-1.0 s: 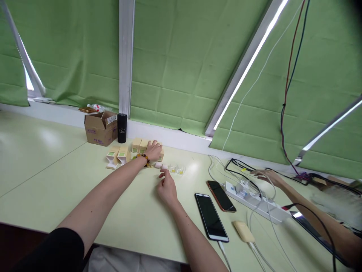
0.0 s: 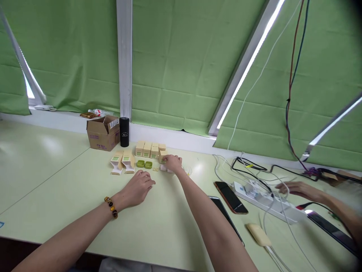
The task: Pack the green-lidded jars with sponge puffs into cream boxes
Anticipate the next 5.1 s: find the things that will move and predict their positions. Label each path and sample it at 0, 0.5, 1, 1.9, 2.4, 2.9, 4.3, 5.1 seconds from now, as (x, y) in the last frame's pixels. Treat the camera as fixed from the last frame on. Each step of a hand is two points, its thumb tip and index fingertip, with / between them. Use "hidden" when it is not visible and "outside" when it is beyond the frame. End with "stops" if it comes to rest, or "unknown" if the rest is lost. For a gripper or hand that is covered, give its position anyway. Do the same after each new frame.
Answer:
green jar lid: (148, 165) (148, 165) (148, 165) (150, 164) (159, 177) (158, 175) (147, 166) (145, 166)
left hand: (150, 186)/(154, 187) (151, 186)/(155, 189) (148, 184)/(149, 188) (148, 167)/(150, 162) (157, 181)/(158, 172) (156, 176)/(157, 178) (149, 168)/(146, 159) (142, 164)/(146, 162)
right hand: (167, 161)/(163, 161) (165, 159)/(162, 156) (155, 187)/(155, 184) (156, 186)/(154, 184) (158, 182)/(163, 173) (156, 183)/(161, 172) (164, 176)/(160, 174) (161, 180)/(157, 179)

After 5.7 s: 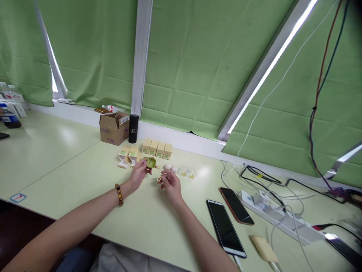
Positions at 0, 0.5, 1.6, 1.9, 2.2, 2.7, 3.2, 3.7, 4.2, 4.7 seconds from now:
green jar lid: (151, 162) (153, 165) (160, 176) stops
small cream ring handle: (159, 180) (165, 174) (161, 175) hidden hidden hidden (158, 172) (158, 172) stops
left hand: (149, 161)/(152, 160) (151, 163)/(155, 161) (160, 173)/(165, 170) (160, 174)/(165, 170) (160, 175)/(165, 171) (160, 174)/(165, 171) (162, 175)/(160, 167) (159, 172)/(158, 173) (159, 170)/(158, 173) (157, 168)/(155, 171)

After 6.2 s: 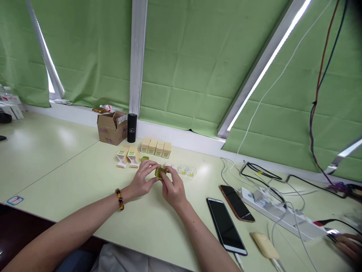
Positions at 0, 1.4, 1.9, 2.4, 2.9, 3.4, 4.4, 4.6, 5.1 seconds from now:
green jar lid: (160, 172) (160, 169) (158, 173) (162, 172) (155, 165) stops
left hand: (159, 177)/(162, 166) (158, 174)/(160, 164) (155, 168)/(153, 180) (154, 172)/(157, 164) (157, 171)/(155, 161) (156, 168)/(156, 161) (153, 165)/(154, 160) (154, 165)/(155, 162) (155, 167)/(156, 161)
right hand: (163, 179)/(158, 171) (164, 180)/(166, 168) (162, 179)/(162, 168) (162, 176)/(164, 167) (173, 171)/(172, 168) (178, 171)/(175, 166) (171, 169)/(164, 168) (171, 169)/(165, 167) (165, 175)/(167, 166)

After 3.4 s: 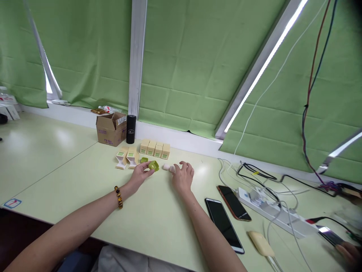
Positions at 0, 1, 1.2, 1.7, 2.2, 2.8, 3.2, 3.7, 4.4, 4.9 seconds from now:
green jar lid: (153, 165) (151, 163) (151, 164) (152, 164) (153, 166) (156, 169) (156, 170) stops
pale pink sponge puff: (172, 169) (166, 170) (167, 169) (167, 172) (164, 170) (163, 170) stops
left hand: (155, 170)/(155, 163) (152, 166)/(153, 161) (153, 166)/(154, 164) (154, 168)/(155, 162) (155, 169)/(154, 162) (157, 170)/(156, 163) (158, 173)/(157, 164) (159, 176)/(158, 166) stops
right hand: (176, 172)/(174, 167) (170, 170)/(164, 169) (170, 170)/(165, 168) (164, 176)/(166, 167) (161, 175)/(164, 164) (162, 172)/(165, 167) (161, 173)/(162, 168) stops

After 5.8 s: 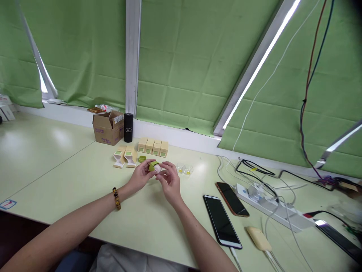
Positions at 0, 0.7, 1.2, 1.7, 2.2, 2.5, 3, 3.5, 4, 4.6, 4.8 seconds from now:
left hand: (157, 171)/(156, 161) (158, 172)/(161, 164) (159, 172)/(161, 164) (159, 174)/(160, 164) (159, 174)/(162, 166) (159, 173)/(160, 165) (158, 174)/(158, 165) (157, 173)/(157, 164) (161, 175)/(161, 168) stops

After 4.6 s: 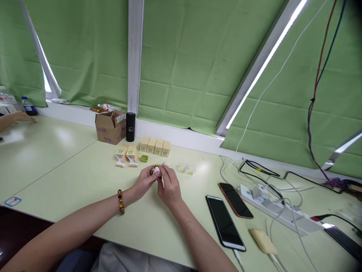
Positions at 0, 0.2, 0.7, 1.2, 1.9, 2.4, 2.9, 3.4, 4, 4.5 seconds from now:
green jar lid: (155, 170) (155, 170) (156, 169) (160, 170) (163, 172) (164, 171) (158, 170) (151, 161) stops
small cream ring handle: hidden hidden hidden hidden (164, 171) (164, 168) (154, 170) hidden hidden hidden
pale pink sponge puff: (157, 171) (157, 171) (157, 170) (160, 170) hidden hidden (163, 170) (156, 162) (153, 164) (154, 164)
clear plastic jar: (181, 168) (181, 168) (181, 168) (181, 168) (181, 168) (181, 168) (181, 168) (181, 168) (161, 171) (162, 170)
left hand: (161, 171)/(163, 170) (160, 171)/(163, 169) (160, 170)/(163, 170) (159, 168)/(165, 171) (159, 172)/(159, 163) (157, 178)/(163, 162) (158, 174)/(161, 164) (155, 166)/(153, 157) (155, 164)/(152, 157) (155, 163)/(153, 158)
right hand: (160, 176)/(158, 165) (161, 176)/(159, 164) (160, 176)/(160, 164) (161, 177)/(163, 164) (160, 175)/(164, 166) (160, 175)/(169, 160) (167, 169)/(167, 163) (176, 175)/(172, 174) (164, 171)/(163, 165) (166, 172)/(164, 166)

